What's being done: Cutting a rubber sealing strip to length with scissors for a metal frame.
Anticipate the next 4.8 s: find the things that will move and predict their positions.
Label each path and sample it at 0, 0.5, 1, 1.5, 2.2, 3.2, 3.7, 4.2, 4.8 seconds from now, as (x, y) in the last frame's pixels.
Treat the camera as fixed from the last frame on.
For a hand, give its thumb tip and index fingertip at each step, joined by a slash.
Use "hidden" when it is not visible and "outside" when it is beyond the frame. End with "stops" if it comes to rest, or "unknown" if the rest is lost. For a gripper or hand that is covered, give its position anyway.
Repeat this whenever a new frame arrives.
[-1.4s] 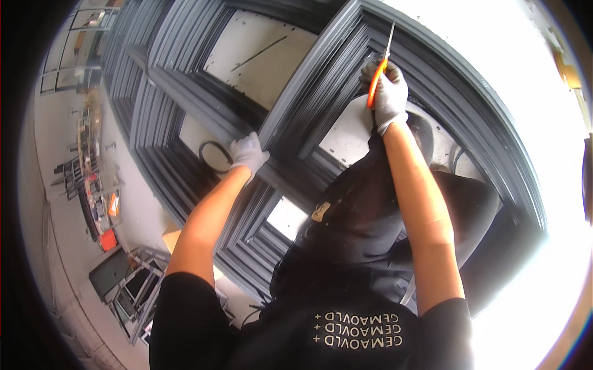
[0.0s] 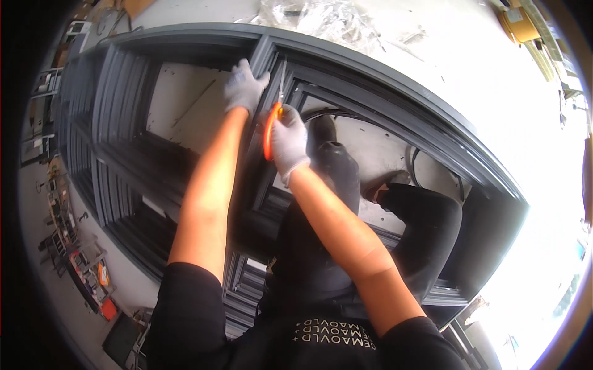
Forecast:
orange-handled scissors: (277, 111) (341, 121) (467, 226) (413, 177) (360, 142) (367, 198) (393, 174) (434, 193) (445, 174)
left hand: (268, 75)/(245, 66) (228, 189)/(210, 180) (213, 191)/(192, 181) (208, 210)/(187, 201) (238, 167)/(221, 165) (241, 163)/(226, 160) (239, 162)/(220, 161) (248, 155)/(227, 152) (253, 154)/(230, 150)
right hand: (265, 114)/(272, 109) (328, 128)/(333, 114) (462, 227)/(467, 220) (414, 180)/(418, 181) (363, 151)/(367, 142) (364, 201)/(365, 203) (391, 175)/(396, 175) (421, 182)/(427, 176) (442, 180)/(449, 170)

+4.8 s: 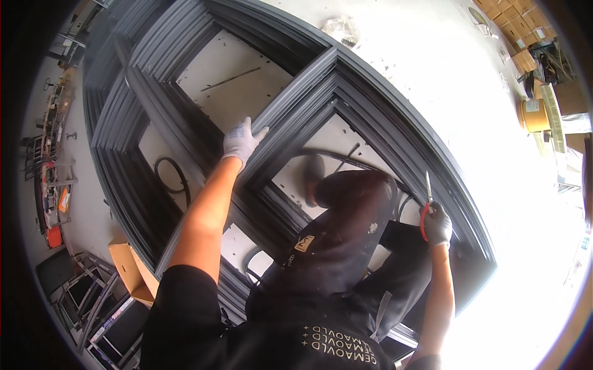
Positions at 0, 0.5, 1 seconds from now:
orange-handled scissors: (428, 206) (440, 274) (366, 347)
left hand: (267, 131)/(247, 121) (232, 123)/(218, 109) (237, 139)/(222, 121)
right hand: (425, 210)/(432, 205) (431, 279)/(449, 276) (374, 346)/(370, 342)

